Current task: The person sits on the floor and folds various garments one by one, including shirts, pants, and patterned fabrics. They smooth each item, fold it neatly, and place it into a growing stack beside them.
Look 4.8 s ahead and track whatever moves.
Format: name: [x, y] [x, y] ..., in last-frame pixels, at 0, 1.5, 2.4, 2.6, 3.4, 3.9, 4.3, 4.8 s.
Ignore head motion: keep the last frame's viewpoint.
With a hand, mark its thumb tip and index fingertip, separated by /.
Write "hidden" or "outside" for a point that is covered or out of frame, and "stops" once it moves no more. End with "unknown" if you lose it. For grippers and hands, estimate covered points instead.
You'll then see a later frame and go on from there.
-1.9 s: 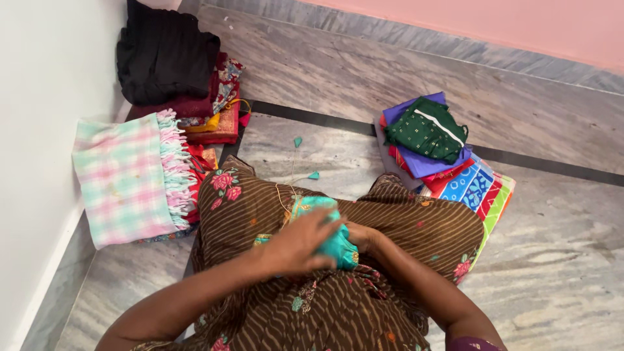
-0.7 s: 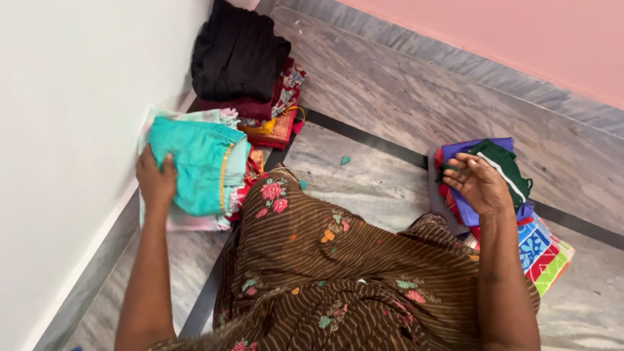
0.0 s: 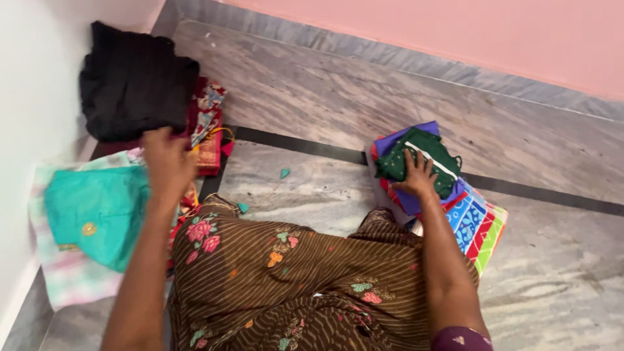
dark green patterned blouse: [421, 162] [303, 192] [270, 184] [258, 185] [144, 196] [9, 208] stops
folded purple cloth: [414, 185] [421, 165] [305, 183] [294, 190] [78, 203] [83, 227] stops
hot pink blouse with gold motifs: [390, 187] [390, 187] [390, 187] [390, 187] [416, 178] [414, 173] [419, 166] [381, 157]
left hand: [195, 156]/[184, 143] [293, 183]/[296, 181] [295, 182]/[302, 182] [284, 181]/[287, 181] [42, 193]/[19, 197] [128, 206]/[94, 185] [127, 196]/[98, 178] [299, 202]/[298, 171]
right hand: [395, 185]/[409, 150] [387, 185]/[407, 159] [285, 215]/[290, 188] [306, 205]/[302, 196] [412, 191]/[417, 179] [396, 213]/[408, 171] [411, 181]/[421, 164] [399, 159]/[393, 131]

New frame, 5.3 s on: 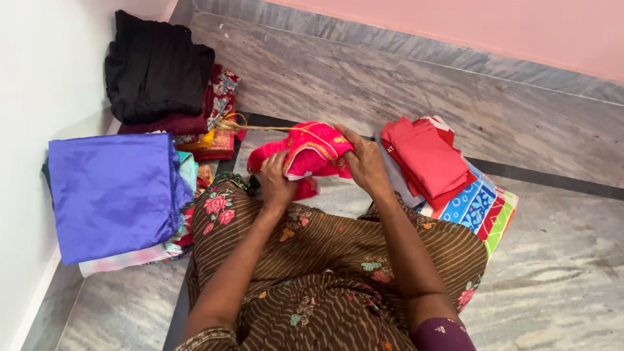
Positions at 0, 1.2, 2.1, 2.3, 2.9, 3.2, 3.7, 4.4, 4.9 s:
hot pink blouse with gold motifs: [307, 154] [318, 144] [357, 152] [373, 144] [326, 194] [319, 146] [343, 135] [325, 162] [305, 161]
left hand: [303, 168]/[287, 145] [266, 144]/[270, 135] [335, 194]/[298, 160] [279, 166]/[292, 141] [321, 135]/[341, 128] [314, 134]/[323, 103] [278, 93]/[284, 85] [279, 180]/[283, 175] [272, 197]/[272, 193]
right hand: [343, 149]/[339, 127] [385, 120]/[382, 111] [389, 114]/[386, 100] [434, 104]/[437, 92] [353, 166]/[352, 131] [343, 161]/[345, 140] [426, 121]/[427, 113] [395, 160]/[385, 151] [315, 148]/[303, 135]

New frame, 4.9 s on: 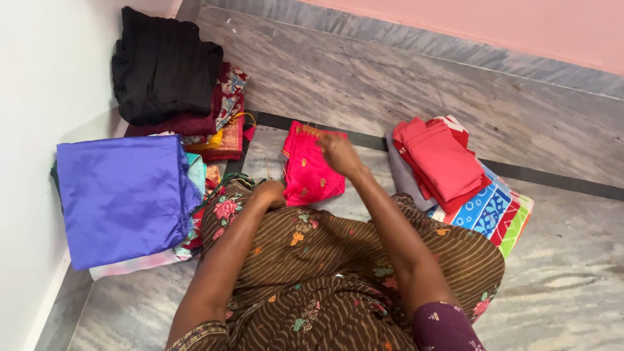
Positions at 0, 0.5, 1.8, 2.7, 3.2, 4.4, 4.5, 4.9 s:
hot pink blouse with gold motifs: [314, 166] [315, 156] [131, 132] [108, 188] [120, 193] stops
folded coral pink garment: [441, 159] [441, 159] [435, 159] [435, 157] [366, 113] [316, 189] stops
red and white jersey: [455, 132] [455, 132] [455, 132] [455, 132] [455, 132] [436, 156] [437, 156] [497, 142]
left hand: [280, 201]/[280, 197] [314, 169]/[318, 153] [80, 114]/[87, 118] [131, 171]/[100, 154] [279, 164]/[271, 147] [309, 185]/[307, 175] stops
right hand: [324, 153]/[313, 140] [322, 157]/[336, 144] [408, 174]/[434, 150] [429, 164]/[435, 154] [389, 133]/[391, 139] [421, 161]/[428, 154] [432, 156]/[434, 154] [524, 137]/[524, 138]

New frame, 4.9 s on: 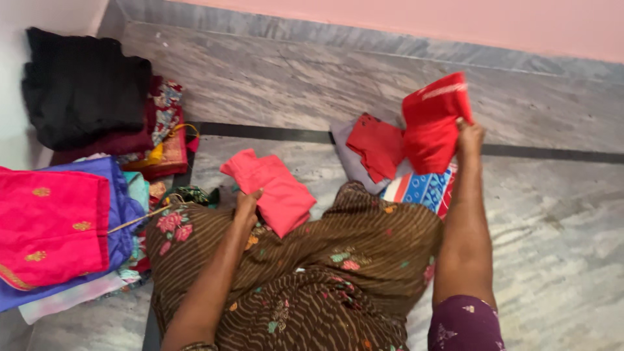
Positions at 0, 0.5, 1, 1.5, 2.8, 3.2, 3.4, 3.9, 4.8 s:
folded coral pink garment: [271, 190] [259, 173] [339, 186] [474, 156] [454, 187] stops
red and white jersey: [436, 122] [507, 163] [424, 186] stops
small faded red shirt: [376, 145] [376, 145] [376, 145] [376, 145] [381, 138] [384, 132] [397, 107] [492, 164] [454, 187]
left hand: [263, 188]/[258, 177] [245, 171]/[243, 159] [314, 167]/[317, 151] [285, 157]/[293, 147] [259, 182]/[262, 179] [258, 183]/[262, 181] [258, 182]/[261, 180] [88, 200]/[90, 187] [3, 233]/outside
right hand: [457, 114]/[457, 115] [491, 154]/[496, 157] [391, 174]/[364, 149] [474, 163]/[490, 137] [363, 155]/[377, 131] [390, 123]/[391, 118] [419, 103]/[423, 98] [491, 174]/[492, 161] [449, 195]/[464, 176]

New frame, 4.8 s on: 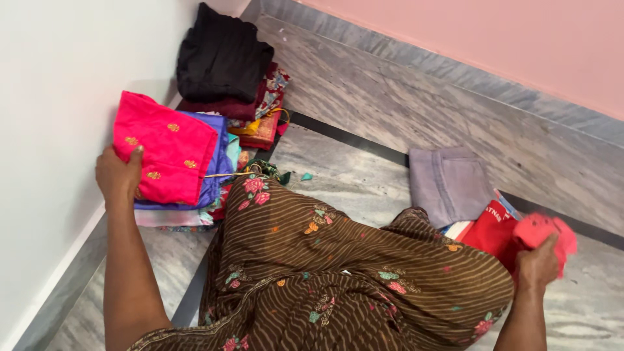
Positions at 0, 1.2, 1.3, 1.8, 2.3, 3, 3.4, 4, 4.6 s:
folded purple cloth: [213, 161] [213, 161] [213, 161] [213, 161] [213, 161] [213, 161] [213, 161] [213, 161] [187, 150]
hot pink blouse with gold motifs: [164, 151] [403, 207] [447, 200] outside outside outside [544, 241] [533, 212] [533, 212]
small faded red shirt: [538, 237] [565, 233] [565, 233] [565, 233] [565, 233] [565, 233] [565, 233] hidden hidden
left hand: [142, 150]/[117, 148] [388, 175]/[386, 160] [387, 171]/[390, 156] [360, 191]/[363, 185] [367, 196]/[369, 191] [354, 195]/[358, 191] [327, 185]/[335, 180] [174, 161]/[143, 145] [159, 167]/[124, 159]
right hand: [525, 246]/[549, 232] [405, 226]/[397, 195] [443, 220]/[435, 189] outside outside outside [506, 253]/[503, 258] [469, 198]/[465, 189] [368, 187]/[367, 178]

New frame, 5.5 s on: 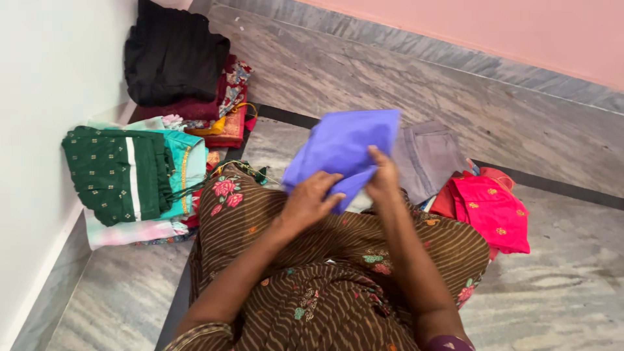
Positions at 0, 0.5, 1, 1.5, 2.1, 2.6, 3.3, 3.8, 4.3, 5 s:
turquoise blouse with gold trim: [181, 168] [181, 168] [181, 168] [181, 168] [181, 168] [181, 168] [181, 168] [149, 166] [243, 105] [368, 153]
dark green patterned blouse: [119, 174] [119, 174] [116, 174] [150, 131] [376, 155] [599, 193] [517, 187] [477, 208] stops
folded purple cloth: [343, 156] [595, 183] [514, 225] stops
left hand: [339, 194]/[337, 173] [120, 182]/[96, 171] [117, 187]/[73, 192] [175, 149]/[157, 141] [325, 192]/[324, 177] [155, 191]/[135, 179] [132, 180]/[93, 183] [132, 166]/[109, 171] [237, 128]/[226, 113] [318, 157]/[314, 149]
right hand: [371, 145]/[364, 140] [567, 198]/[577, 175] [464, 197]/[465, 186] [343, 190]/[337, 165] [390, 158]/[384, 151] [614, 200]/outside [509, 207]/[521, 190] [448, 191]/[453, 171] [331, 164]/[330, 147] [378, 153]/[374, 148]

